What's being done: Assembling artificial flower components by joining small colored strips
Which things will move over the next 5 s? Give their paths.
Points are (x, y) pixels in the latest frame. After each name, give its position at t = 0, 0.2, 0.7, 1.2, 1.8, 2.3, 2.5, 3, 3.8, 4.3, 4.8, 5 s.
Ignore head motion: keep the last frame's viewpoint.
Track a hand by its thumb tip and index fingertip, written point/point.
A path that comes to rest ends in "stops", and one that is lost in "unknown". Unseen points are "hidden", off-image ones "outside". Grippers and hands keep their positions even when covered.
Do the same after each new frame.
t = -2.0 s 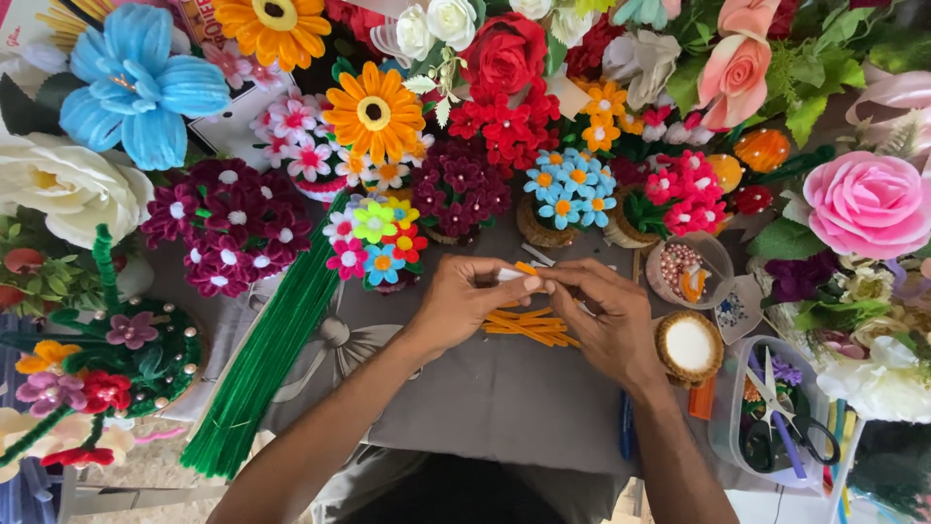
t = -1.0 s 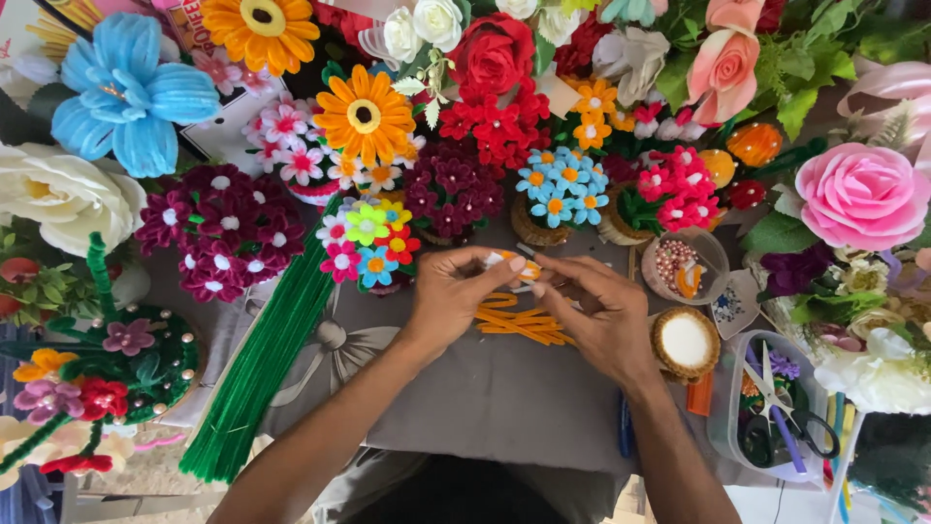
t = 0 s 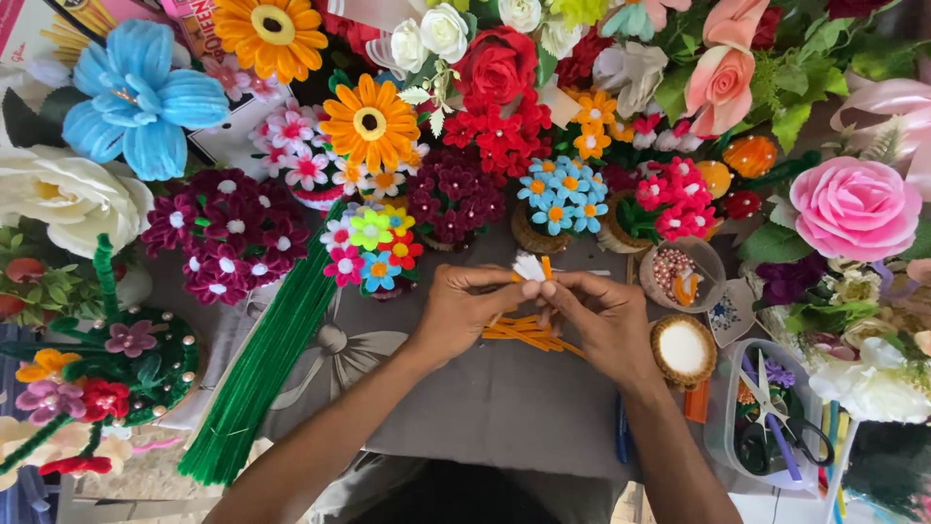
orange and white pipe cleaner piece: (534, 269) (528, 267) (524, 268) (525, 312) (507, 366) (501, 355) (509, 326) (518, 309) (516, 297) (519, 304) (511, 289) (536, 279)
left hand: (538, 288)/(534, 276) (540, 285)/(535, 276) (533, 285)/(527, 283) (531, 322)/(529, 323) (516, 376)/(509, 372) (515, 359)/(517, 358) (523, 320)/(528, 333) (519, 305)/(522, 302) (522, 304)/(525, 296) (517, 315)/(519, 305) (519, 303)/(522, 287) (527, 290)/(530, 260)
right hand: (546, 288)/(537, 286) (539, 289)/(530, 288) (526, 301)/(520, 302) (548, 319)/(546, 271) (527, 374)/(520, 352) (530, 350)/(515, 342) (537, 328)/(523, 321) (532, 319)/(523, 309) (536, 315)/(527, 294) (531, 314)/(518, 304) (537, 304)/(526, 295) (563, 296)/(553, 287)

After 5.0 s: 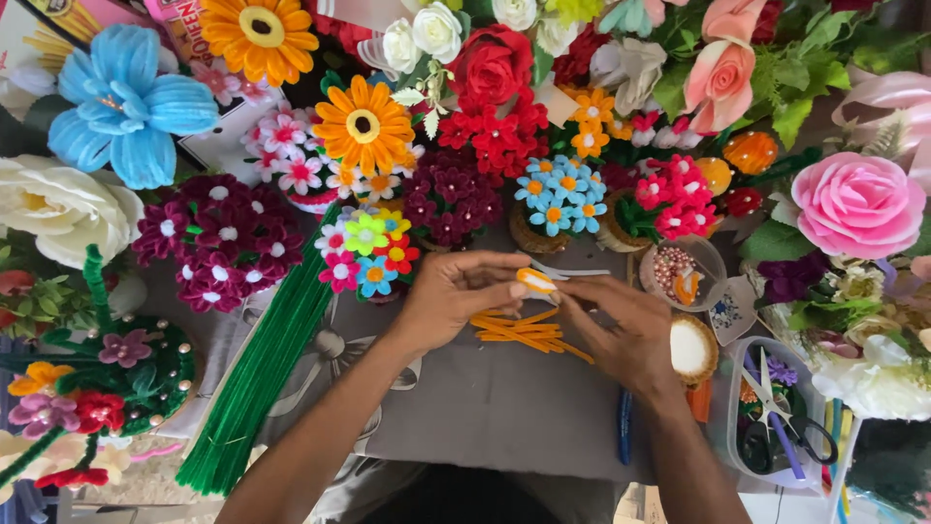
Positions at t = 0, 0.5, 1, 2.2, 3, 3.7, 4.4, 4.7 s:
orange and white pipe cleaner piece: (535, 282) (535, 286) (536, 286) (537, 290) (519, 308) (515, 304) (517, 309) (520, 314)
left hand: (527, 294)/(529, 262) (525, 284)/(527, 267) (525, 286)/(527, 273) (522, 286)/(524, 277) (520, 310)/(525, 315) (524, 305)/(523, 315) (524, 311)/(522, 320) (515, 315)/(516, 326)
right hand: (563, 299)/(553, 290) (555, 305)/(547, 292) (557, 305)/(547, 290) (555, 307)/(546, 295) (538, 314)/(529, 312) (538, 315)/(534, 289) (537, 317)/(529, 308) (533, 322)/(525, 313)

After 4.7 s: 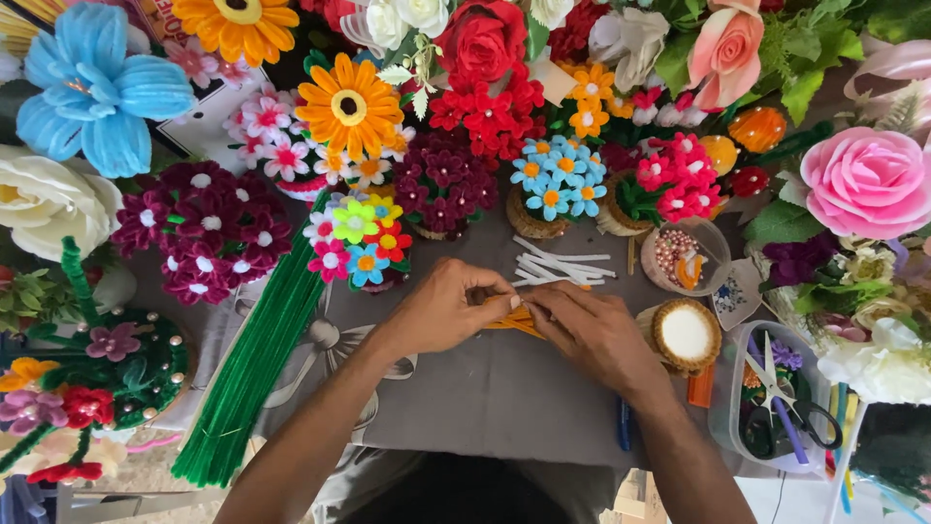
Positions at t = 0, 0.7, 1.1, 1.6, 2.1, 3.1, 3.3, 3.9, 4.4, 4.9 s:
orange and white pipe cleaner piece: (516, 300) (511, 297) (511, 278) (512, 275) (517, 274) (523, 272) (526, 270) (543, 285) (542, 319) (534, 287)
left hand: (512, 301)/(513, 312) (514, 301)/(515, 311) (516, 282)/(521, 289) (514, 272)/(519, 280) (518, 275)/(523, 285) (521, 274)/(526, 281) (525, 273)/(533, 278) (530, 287)/(536, 288) (530, 318)/(540, 327) (525, 296)/(532, 290)
right hand: (530, 308)/(522, 299) (532, 305)/(522, 298) (542, 284)/(540, 271) (533, 290)/(531, 269) (538, 283)/(535, 273) (537, 280)/(533, 276) (538, 278)/(535, 275) (543, 295)/(546, 296) (553, 320)/(553, 317) (554, 277)/(532, 285)

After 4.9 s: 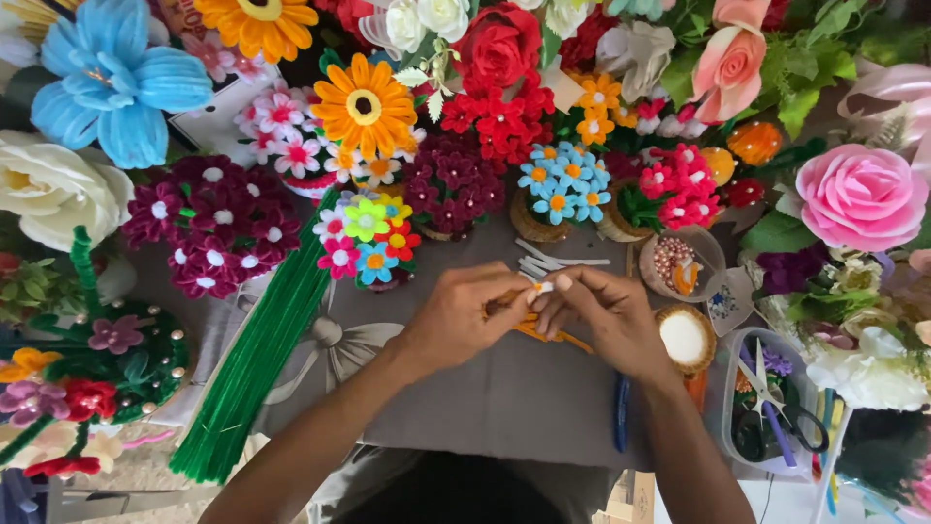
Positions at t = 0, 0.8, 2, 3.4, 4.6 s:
orange and white pipe cleaner piece: (540, 290) (524, 307) (542, 284) (538, 287) (541, 273)
left hand: (531, 299)/(538, 293) (533, 308)/(540, 314) (533, 290)/(547, 288) (532, 285)/(539, 296) (544, 288)/(540, 283)
right hand: (559, 280)/(537, 289) (543, 300)/(539, 298) (559, 276)/(539, 272) (546, 290)/(541, 284) (567, 279)/(558, 281)

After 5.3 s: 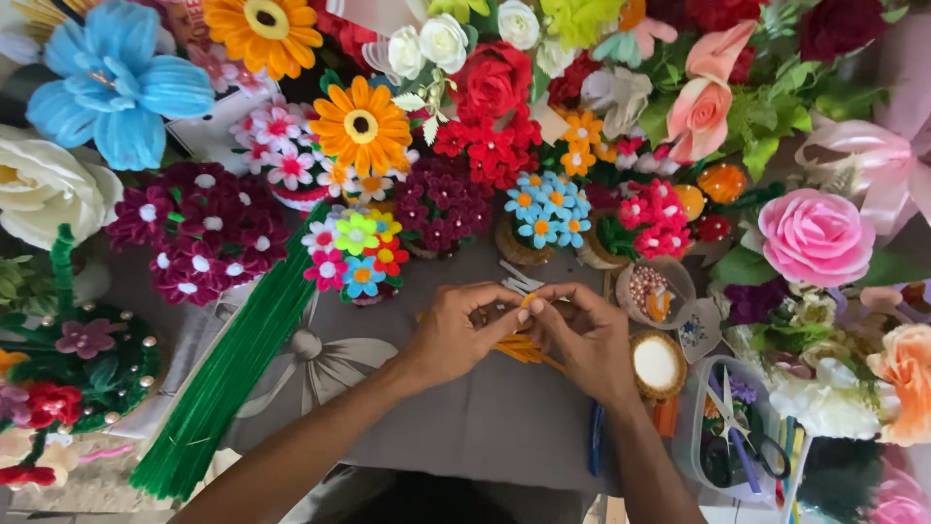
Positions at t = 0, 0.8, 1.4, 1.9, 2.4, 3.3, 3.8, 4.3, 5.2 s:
left hand: (524, 311)/(530, 306) (522, 308)/(523, 309) (549, 321)/(550, 322) (535, 316)/(532, 307) (528, 304)/(530, 305) (521, 299)/(521, 302) (521, 296)/(524, 297) (519, 302)/(520, 303) (526, 317)/(523, 305)

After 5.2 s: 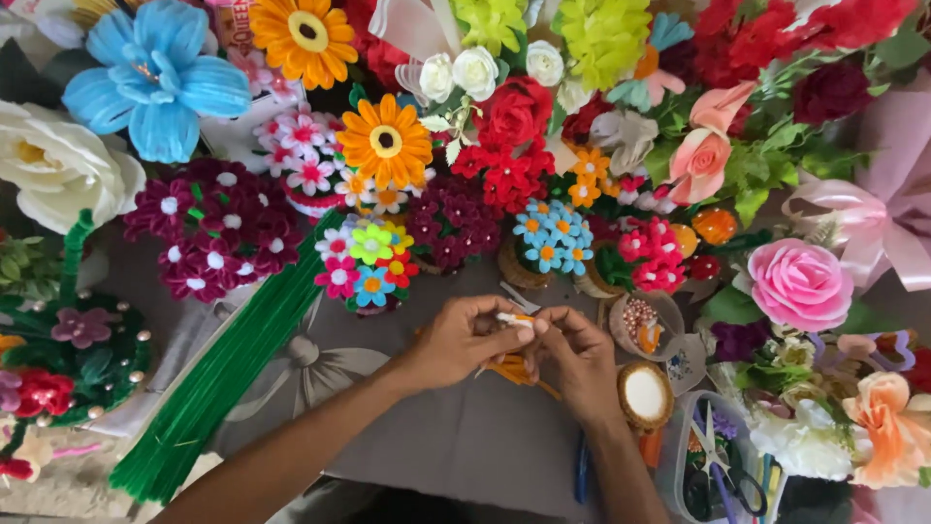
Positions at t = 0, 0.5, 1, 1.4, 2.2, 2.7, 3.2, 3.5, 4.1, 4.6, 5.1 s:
left hand: (528, 338)/(524, 326) (527, 335)/(533, 329) (524, 330)/(526, 322) (517, 321)/(519, 320) (520, 321)/(521, 319) (525, 329)/(523, 322) (527, 331)/(528, 332) (527, 333)/(526, 325) (518, 322)/(521, 325) stops

